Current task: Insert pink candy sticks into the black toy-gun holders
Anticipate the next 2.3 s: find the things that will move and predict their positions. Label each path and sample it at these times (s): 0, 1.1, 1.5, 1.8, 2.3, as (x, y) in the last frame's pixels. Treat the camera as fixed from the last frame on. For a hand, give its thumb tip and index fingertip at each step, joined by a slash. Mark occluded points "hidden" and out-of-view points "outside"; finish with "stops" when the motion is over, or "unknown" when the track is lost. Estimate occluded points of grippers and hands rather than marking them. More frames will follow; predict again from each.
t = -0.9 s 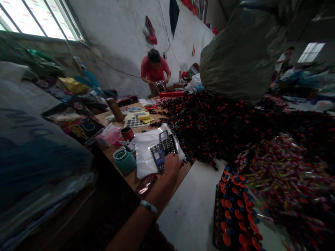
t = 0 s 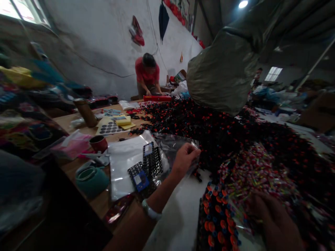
clear plastic bag: (177, 150) (191, 166) (199, 169) (204, 166) (211, 169)
left hand: (198, 150)/(193, 153) (201, 157)/(200, 158) (209, 162)/(206, 159) (210, 174)/(210, 176) (199, 203)/(204, 201)

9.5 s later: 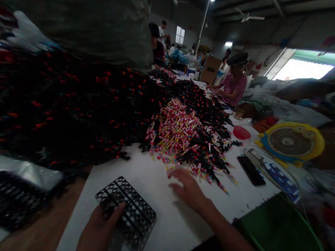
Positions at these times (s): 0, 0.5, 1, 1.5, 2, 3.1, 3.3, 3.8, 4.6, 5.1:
black perforated holder tray: (127, 211) (162, 204) (163, 207) (161, 211) (161, 211) (163, 210) (162, 210) (168, 210) stops
black toy gun with candy stick: hidden hidden hidden (155, 170) (166, 172) (143, 179) (142, 179) (150, 178) (149, 178) (152, 177)
black toy gun with candy stick: hidden hidden hidden hidden hidden hidden (168, 169) (177, 167) (153, 181) (157, 180)
left hand: (124, 199)/(120, 197) (154, 213)/(147, 198) (163, 217)/(161, 198) (152, 176)/(152, 168) (153, 191)/(155, 189) (149, 196)/(142, 184) (149, 197)/(141, 185) (154, 198)/(146, 187) (154, 197)/(148, 185) (161, 201)/(149, 183)
right hand: (172, 182)/(170, 176) (205, 151)/(207, 152) (164, 178)/(164, 175) (160, 166)/(156, 164) (156, 179)/(156, 182) (180, 171)/(174, 172) (178, 187)/(172, 188) (166, 178)/(170, 177) (189, 167)/(196, 164) (172, 189)/(177, 189)

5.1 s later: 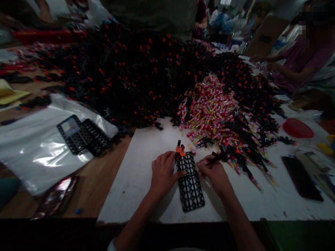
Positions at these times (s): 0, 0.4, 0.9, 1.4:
black toy gun with candy stick: (219, 158) (192, 153) (185, 163) (185, 162)
right hand: (197, 164)/(201, 165) (178, 163)/(180, 159) (205, 149)/(197, 144) (202, 145)/(203, 141)

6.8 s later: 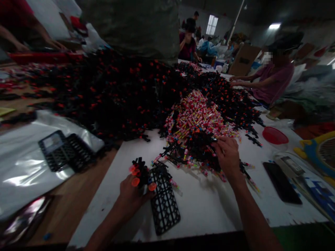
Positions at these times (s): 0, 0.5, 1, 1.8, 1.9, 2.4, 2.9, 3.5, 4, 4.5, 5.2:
black perforated holder tray: hidden hidden hidden (143, 214) (138, 217) (145, 212) (161, 201) stops
black toy gun with candy stick: hidden hidden hidden hidden hidden (125, 188) (139, 180) (146, 177) (146, 179) (143, 180) (142, 179)
black toy gun with candy stick: hidden hidden hidden (141, 202) (138, 203) (136, 199) (152, 188) (157, 188) (158, 189) (156, 191) (155, 188)
black toy gun with candy stick: hidden hidden (171, 177) (163, 189) (160, 193) (151, 202) (159, 194) (163, 195) (165, 196) (162, 198) (162, 194)
black toy gun with candy stick: hidden hidden (153, 169) (153, 169) (153, 169) (153, 169) (161, 159) (170, 157) (157, 162) (156, 163) (150, 162)
black toy gun with candy stick: hidden hidden hidden hidden hidden hidden hidden hidden (179, 153) (175, 157) (164, 166)
right hand: (213, 142)/(212, 142) (179, 159)/(178, 165) (176, 182)/(176, 174) (147, 202)/(146, 200) (146, 203)/(144, 200) (150, 201)/(147, 198) (177, 166)/(175, 164) (161, 164)/(164, 164) (174, 166)/(178, 162) (161, 170)/(166, 167) (185, 172)/(188, 172)

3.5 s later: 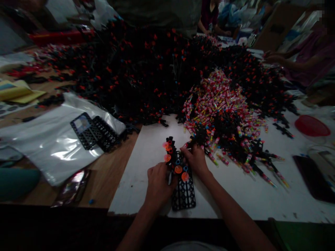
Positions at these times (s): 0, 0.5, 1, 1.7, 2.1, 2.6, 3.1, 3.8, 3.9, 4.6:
black perforated holder tray: (183, 183) (184, 180) (184, 183) (183, 182) (185, 181) (183, 178) (184, 177) (183, 176) (184, 175) (181, 173)
black toy gun with candy stick: (167, 158) (168, 160) (164, 161) (164, 159) (167, 157) (163, 154) (166, 155) (168, 152) (170, 151) (168, 148)
black toy gun with candy stick: (178, 169) (179, 170) (176, 171) (176, 169) (179, 167) (176, 163) (179, 164) (180, 160) (182, 160) (178, 156)
black toy gun with candy stick: (185, 176) (186, 177) (183, 178) (183, 175) (186, 174) (182, 169) (185, 171) (188, 166) (189, 165) (184, 163)
black toy gun with candy stick: (195, 142) (180, 146) (178, 146) (173, 145) (177, 143) (173, 141) (174, 142) (175, 141) (176, 140) (174, 137)
black toy gun with candy stick: hidden (200, 138) (197, 141) (184, 150) (188, 148) (178, 146) (180, 147) (182, 144) (183, 143) (181, 139)
black toy gun with candy stick: hidden hidden hidden (198, 144) (196, 150) (184, 153) (186, 154) (188, 151) (189, 150) (187, 146)
black toy gun with candy stick: hidden hidden hidden hidden hidden hidden (204, 153) (206, 161) (204, 162) (184, 173)
left hand: (173, 175)/(172, 171) (175, 173)/(172, 172) (174, 173)/(172, 172) (174, 173)/(172, 172) (174, 173)/(171, 170) (173, 172)/(171, 170) (180, 188)/(170, 168) (180, 183)/(172, 167) (179, 182)/(172, 168) (176, 179)/(173, 168)
right hand: (182, 147)/(185, 148) (195, 150)/(199, 147) (183, 154)/(187, 150) (206, 158)/(208, 157) (183, 159)/(184, 153) (207, 145)/(208, 142) (199, 162)/(198, 159) (184, 172)/(185, 169) (181, 174)/(180, 174) (185, 170)/(181, 164)

